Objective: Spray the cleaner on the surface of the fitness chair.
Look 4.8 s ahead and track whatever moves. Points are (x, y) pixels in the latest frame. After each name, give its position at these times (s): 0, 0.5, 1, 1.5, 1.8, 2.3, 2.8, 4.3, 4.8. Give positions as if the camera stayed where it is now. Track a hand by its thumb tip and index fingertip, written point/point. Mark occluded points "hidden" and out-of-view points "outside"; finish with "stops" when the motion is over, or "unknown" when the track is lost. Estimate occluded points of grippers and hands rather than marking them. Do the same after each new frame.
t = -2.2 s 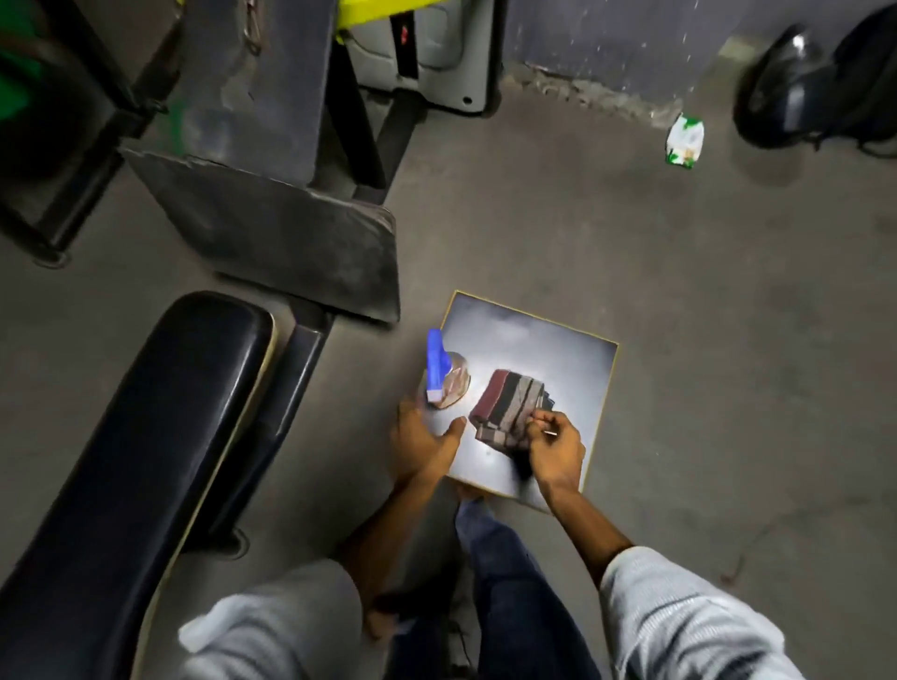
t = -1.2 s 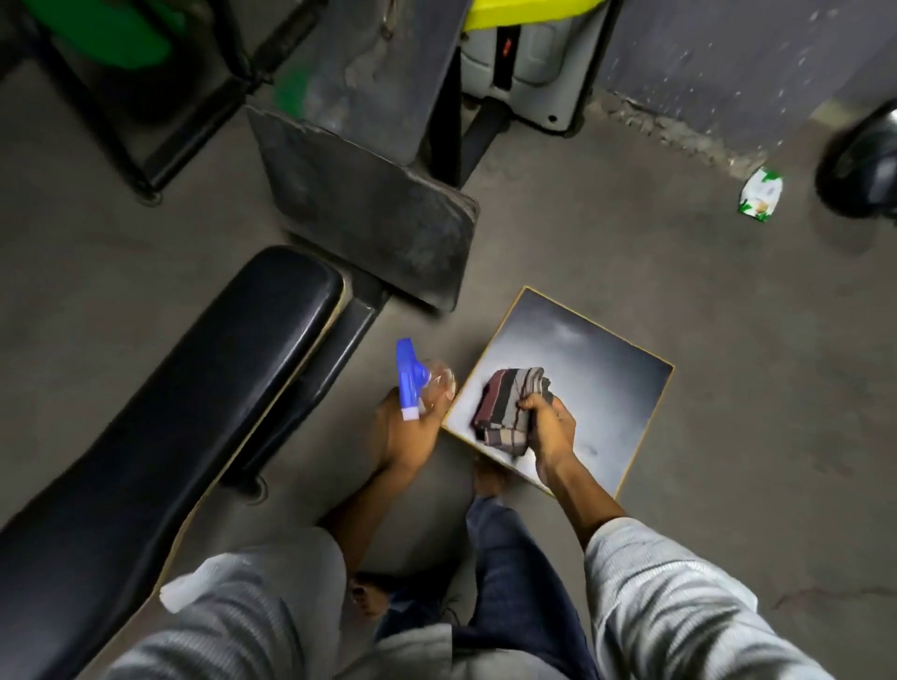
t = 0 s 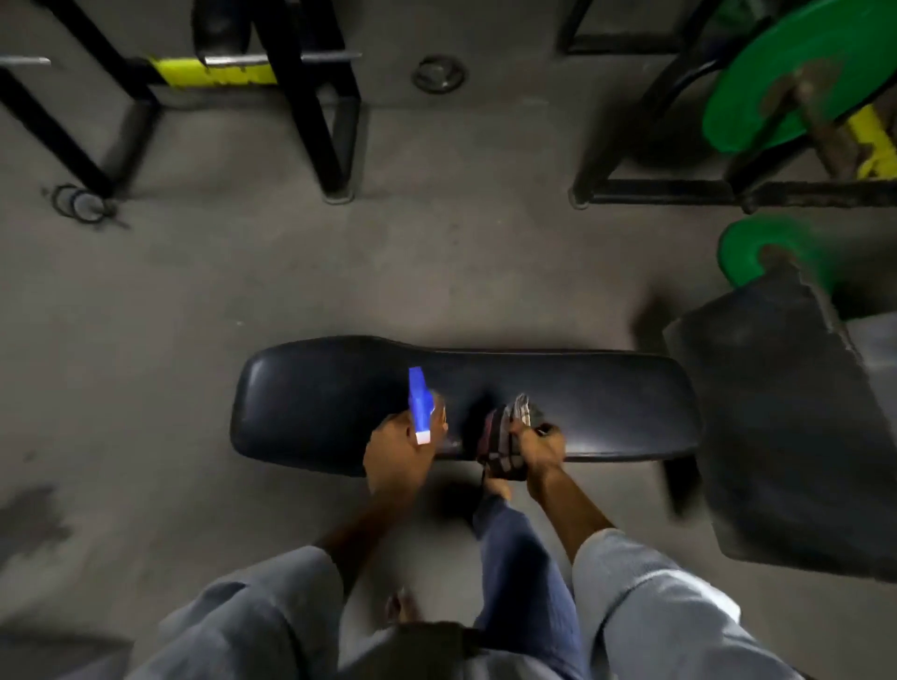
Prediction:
clear spray bottle with blue trigger head: (428, 411) (429, 369) (415, 378) (358, 378) (325, 369) (304, 390) (320, 388) (397, 392) (422, 409)
folded striped rag: (507, 437) (466, 393) stops
left hand: (445, 408)/(428, 437) (438, 371)/(432, 388) (426, 413)/(421, 403) (396, 411)/(379, 382) (341, 414)/(311, 399) (338, 416)/(315, 397) (343, 414)/(323, 393) (375, 404)/(350, 382) (375, 412)/(340, 396)
right hand: (510, 419)/(518, 426) (487, 412)/(498, 392) (396, 376)/(382, 357) (309, 374)/(305, 369) (286, 360)/(297, 365) (274, 379)/(283, 387) (291, 388)/(297, 394) (382, 372)/(380, 377) (401, 384)/(403, 395)

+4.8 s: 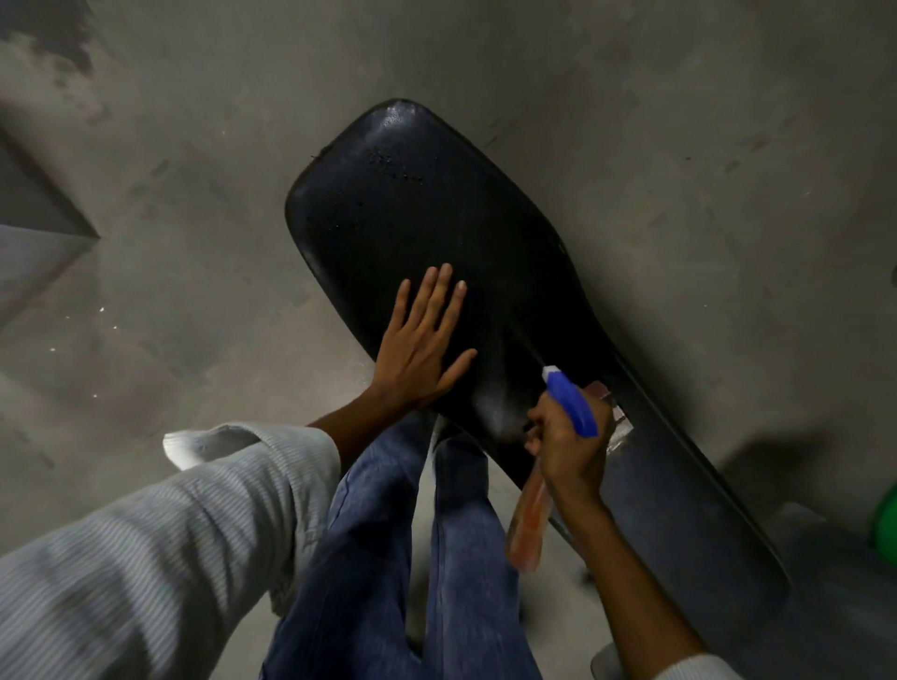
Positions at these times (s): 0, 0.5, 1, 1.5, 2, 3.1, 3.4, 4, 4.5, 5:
clear spray bottle with blue trigger head: (544, 480) (546, 456) (490, 409) (330, 399) (296, 424) (286, 418) (300, 419) (494, 422) (689, 516) (655, 522)
left hand: (474, 347)/(455, 282) (485, 361)/(470, 286) (521, 445)/(521, 353) (364, 371)/(360, 370) (336, 401)/(314, 417) (347, 431)/(352, 408) (361, 433)/(366, 415) (627, 509)/(602, 467) (648, 592)/(694, 542) (635, 556)/(652, 534)
right hand: (545, 388)/(535, 408) (557, 388)/(552, 404) (444, 415)/(524, 359) (452, 386)/(529, 344) (437, 414)/(523, 352) (438, 413)/(526, 351) (462, 408)/(531, 358) (467, 483)/(494, 456) (695, 571)/(693, 576) (661, 567)/(665, 580)

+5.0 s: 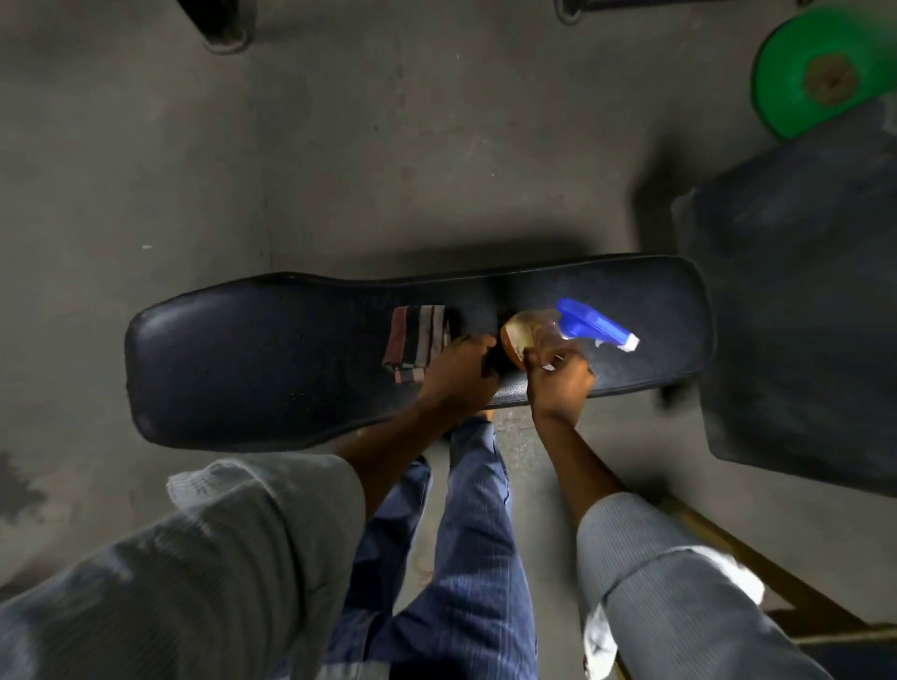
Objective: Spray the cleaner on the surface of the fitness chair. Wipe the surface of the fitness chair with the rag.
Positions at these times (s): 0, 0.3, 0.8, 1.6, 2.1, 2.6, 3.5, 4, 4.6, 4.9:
clear spray bottle with blue trigger head: (547, 331) (539, 342) (533, 343) (565, 339) stops
folded striped rag: (418, 341) (418, 341) (418, 341) (411, 341) (341, 349) (291, 344) (243, 333) (209, 335) (158, 348) (154, 380)
left hand: (488, 371)/(492, 348) (484, 362)/(489, 366) (479, 367)/(483, 370) (355, 390)/(320, 363) (300, 386)/(265, 374) (269, 389)/(240, 377) (218, 394)/(184, 383) (193, 408)/(163, 397) (174, 411)/(140, 411) (171, 421)/(139, 419)
right hand: (527, 356)/(542, 359) (526, 358)/(540, 369) (521, 368)/(549, 370) (404, 352)/(410, 316) (316, 365)/(310, 329) (270, 363)/(255, 332) (221, 350)/(211, 316) (188, 351)/(172, 319) (136, 371)/(113, 346) (148, 406)/(117, 392)

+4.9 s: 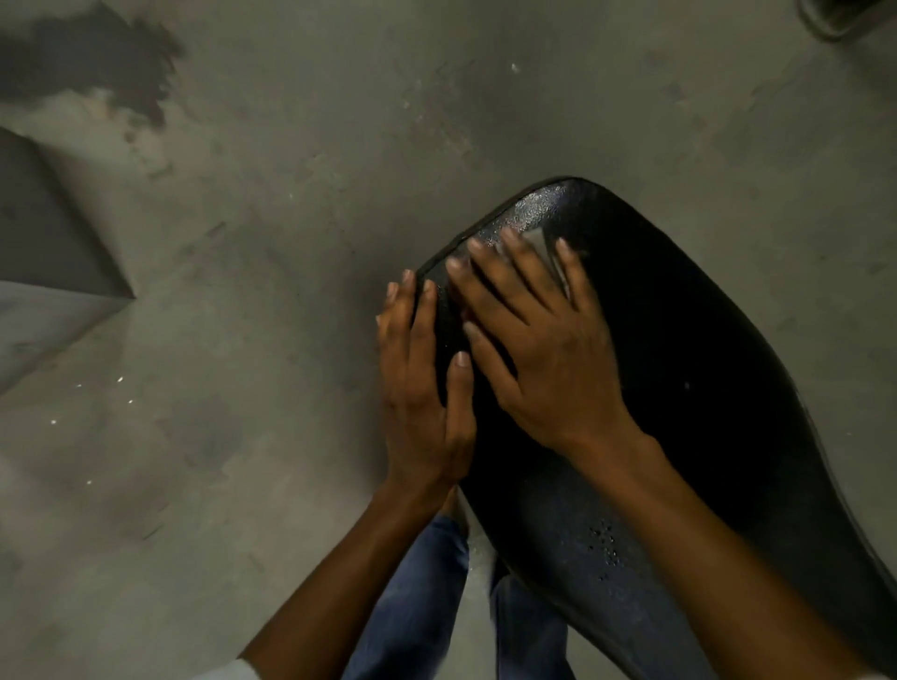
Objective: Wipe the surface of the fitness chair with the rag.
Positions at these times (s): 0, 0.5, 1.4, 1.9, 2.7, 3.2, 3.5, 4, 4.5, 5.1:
folded striped rag: (514, 287) (467, 317) (487, 389) (526, 441) (555, 410) (596, 461) (669, 602) (730, 547) (696, 433) (743, 427)
left hand: (453, 349)/(423, 291) (434, 342)/(396, 286) (505, 410)/(479, 336) (543, 464)/(529, 387) (569, 415)/(547, 343) (609, 465)/(593, 392) (686, 634)/(692, 552) (740, 573)/(756, 497) (722, 437)/(701, 356) (766, 438)/(755, 354)
right hand: (475, 312)/(469, 244) (445, 347)/(429, 269) (607, 325)/(614, 263) (653, 383)/(680, 326) (734, 500)/(785, 461) (799, 572)/(855, 538) (809, 617)/(869, 591) (811, 628)/(867, 600) (816, 630)/(874, 606) (818, 633)/(874, 606)

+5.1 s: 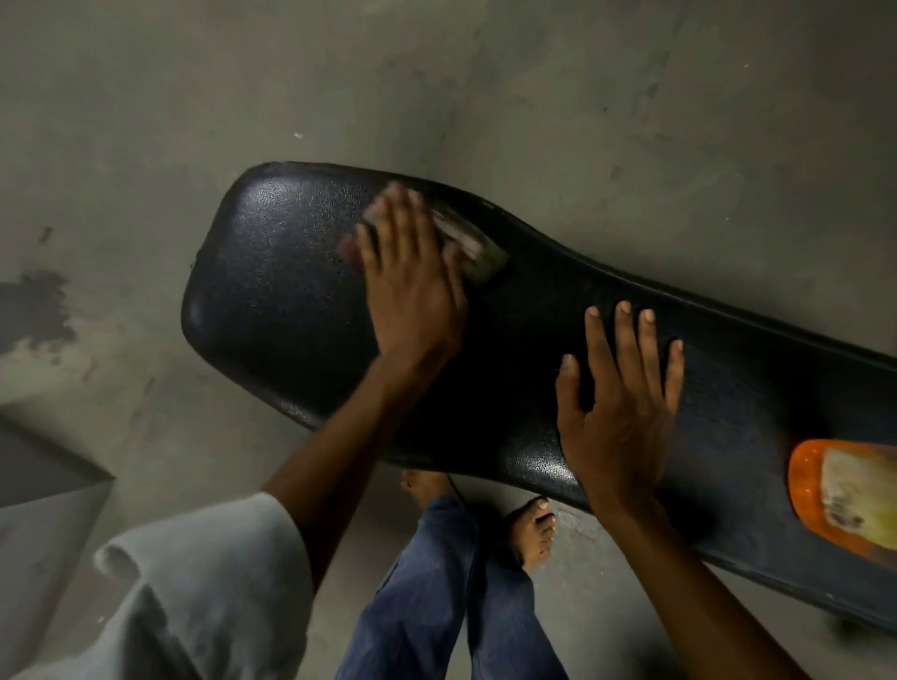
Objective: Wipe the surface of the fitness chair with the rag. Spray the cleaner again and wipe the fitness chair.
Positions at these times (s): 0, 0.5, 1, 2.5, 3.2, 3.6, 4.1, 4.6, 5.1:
clear spray bottle with blue trigger head: (859, 502) (859, 502) (859, 502) (896, 427) (760, 480) (663, 494) (595, 508) (612, 597) (651, 560)
folded striped rag: (423, 245) (487, 275) (506, 273) (475, 354) stops
left hand: (445, 243)/(403, 196) (516, 276)/(478, 223) (539, 279)/(505, 222) (823, 505)/(881, 455) (798, 667)/(737, 622) (647, 527)/(653, 494) (597, 463)/(592, 403) (664, 460)/(659, 393) (714, 488)/(712, 414)
right hand: (580, 350)/(609, 305) (655, 396)/(691, 351) (655, 394)/(690, 350) (874, 601)/(895, 602) outside (787, 448)/(771, 455) (679, 426)/(658, 441) (747, 540)/(726, 576) (838, 535)/(806, 565)

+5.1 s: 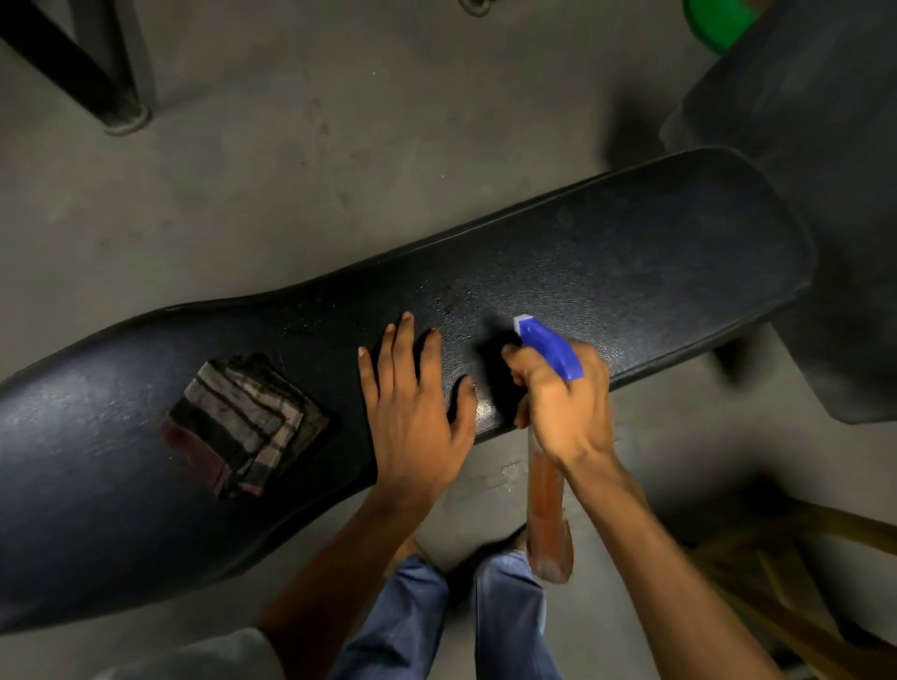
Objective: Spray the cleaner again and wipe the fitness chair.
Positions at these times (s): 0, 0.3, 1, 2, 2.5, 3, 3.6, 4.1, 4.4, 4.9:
clear spray bottle with blue trigger head: (547, 451) (608, 446) (681, 398) (792, 400) (758, 480) (612, 553) (605, 541) (373, 520) (99, 540) outside
left hand: (461, 377)/(425, 330) (494, 357)/(463, 309) (579, 328)/(537, 275) (659, 312)/(626, 256) (653, 321)/(622, 264) (474, 390)/(436, 339) (463, 404)/(430, 358) (407, 584)/(364, 489) (219, 561)/(170, 501) (12, 499)/outside
right hand: (511, 348)/(530, 380) (587, 338)/(595, 374) (658, 296)/(663, 331) (800, 306)/(783, 338) (758, 387)/(744, 413) (572, 462)/(590, 479) (599, 451)/(598, 466) (326, 442)/(347, 452) outside (42, 476)/(5, 479)

